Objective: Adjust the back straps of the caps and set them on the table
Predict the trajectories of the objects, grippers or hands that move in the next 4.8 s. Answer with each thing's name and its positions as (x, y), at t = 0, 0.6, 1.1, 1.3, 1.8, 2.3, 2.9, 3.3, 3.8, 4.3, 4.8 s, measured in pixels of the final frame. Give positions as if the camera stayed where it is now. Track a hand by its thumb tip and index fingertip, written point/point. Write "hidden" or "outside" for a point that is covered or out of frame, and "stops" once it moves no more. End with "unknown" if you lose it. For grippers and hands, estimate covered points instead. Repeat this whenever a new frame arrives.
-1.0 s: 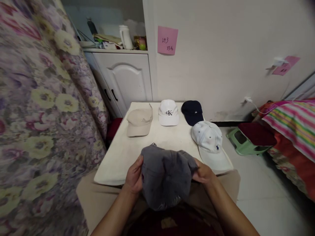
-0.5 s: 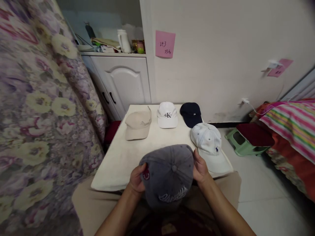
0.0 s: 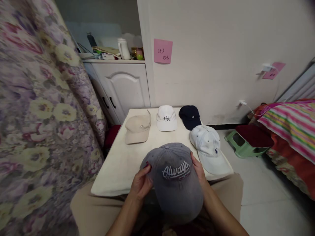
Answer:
gray 'Always' cap: (174, 178) (173, 177) (158, 176) (144, 132) (136, 123) (134, 127) (136, 128) stops
left hand: (151, 166)/(153, 160) (157, 190)/(161, 183) (140, 188)/(145, 172) (130, 140)/(133, 129) (128, 129)/(127, 124) (127, 138)/(124, 133) unknown
right hand: (189, 152)/(180, 153) (189, 154)/(180, 154) (183, 157)/(180, 158) (179, 161)/(176, 160) (175, 163)/(174, 162) (175, 163)/(174, 163) (175, 163)/(173, 163) (175, 163)/(173, 164) (177, 165)/(175, 166) (223, 157)/(221, 158) (227, 158)/(226, 159)

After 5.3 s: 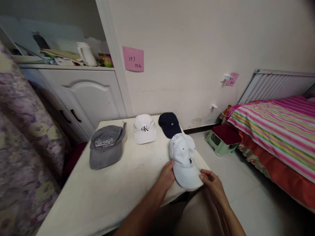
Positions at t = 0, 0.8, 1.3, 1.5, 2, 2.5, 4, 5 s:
pale blue polo-logo cap: (185, 158) (154, 193) (144, 200) (142, 208) outside outside outside outside
left hand: (177, 160)/(178, 160) (137, 202)/(141, 188) (110, 196)/(124, 175) (113, 209)/(124, 182) outside outside outside/(148, 207) (134, 223)/(141, 201)
right hand: (200, 175)/(202, 172) (175, 175)/(169, 170) (163, 164)/(163, 169) (166, 175)/(168, 182) (184, 218)/(183, 218) outside/(150, 221) outside/(149, 235) (153, 208)/(147, 213)

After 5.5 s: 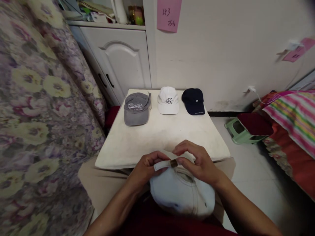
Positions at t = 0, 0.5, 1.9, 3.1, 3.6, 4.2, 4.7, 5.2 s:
pale blue polo-logo cap: (182, 189) (181, 190) (179, 190) (181, 188) (182, 186) (182, 187) (182, 171) (175, 152)
left hand: (171, 168)/(169, 162) (169, 167)/(166, 168) (172, 165)/(170, 165) (165, 168)/(163, 164) (166, 176)/(170, 168) (166, 169)/(164, 169) (153, 155)/(159, 151) (158, 148)/(161, 143)
right hand: (178, 160)/(174, 158) (172, 167)/(172, 168) (172, 163)/(171, 158) (181, 157)/(183, 160) (194, 147)/(195, 151) (203, 175)/(196, 165) (208, 153)/(206, 145) (198, 125)/(192, 122)

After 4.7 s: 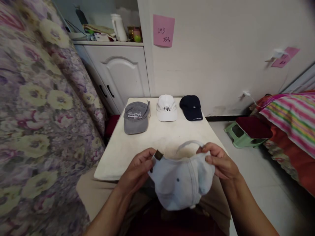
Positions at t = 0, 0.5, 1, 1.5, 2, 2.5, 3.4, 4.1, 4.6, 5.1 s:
pale blue polo-logo cap: (181, 179) (175, 159) (169, 161) (167, 159) (134, 81) (134, 112) (133, 119) (133, 121) stops
left hand: (152, 164)/(158, 159) (157, 156)/(161, 151) (152, 148)/(154, 143) (154, 171)/(158, 162) (120, 91)/(118, 85) (124, 120)/(123, 115) (121, 126)/(122, 126) (122, 113)/(123, 114) (123, 113)/(123, 113) unknown
right hand: (206, 159)/(204, 152) (196, 131)/(190, 128) (184, 154)/(178, 151) (185, 151)/(177, 151) (175, 161)/(172, 163) (173, 161)/(171, 164) (170, 160)/(170, 164) (145, 115)/(145, 116) unknown

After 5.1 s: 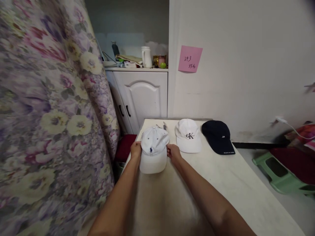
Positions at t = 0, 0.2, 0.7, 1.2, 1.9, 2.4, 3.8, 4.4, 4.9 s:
pale blue polo-logo cap: (154, 149) (154, 148) (155, 145) (158, 144) stops
white CK cap: (188, 135) (188, 135) (188, 135) (188, 135) (200, 165) (213, 206) (221, 217) outside outside
right hand: (166, 143)/(166, 143) (165, 154)/(167, 153) (163, 159)/(167, 156) (193, 150)/(192, 150) (209, 189)/(213, 197) outside (248, 199)/(240, 199) outside/(267, 225) outside

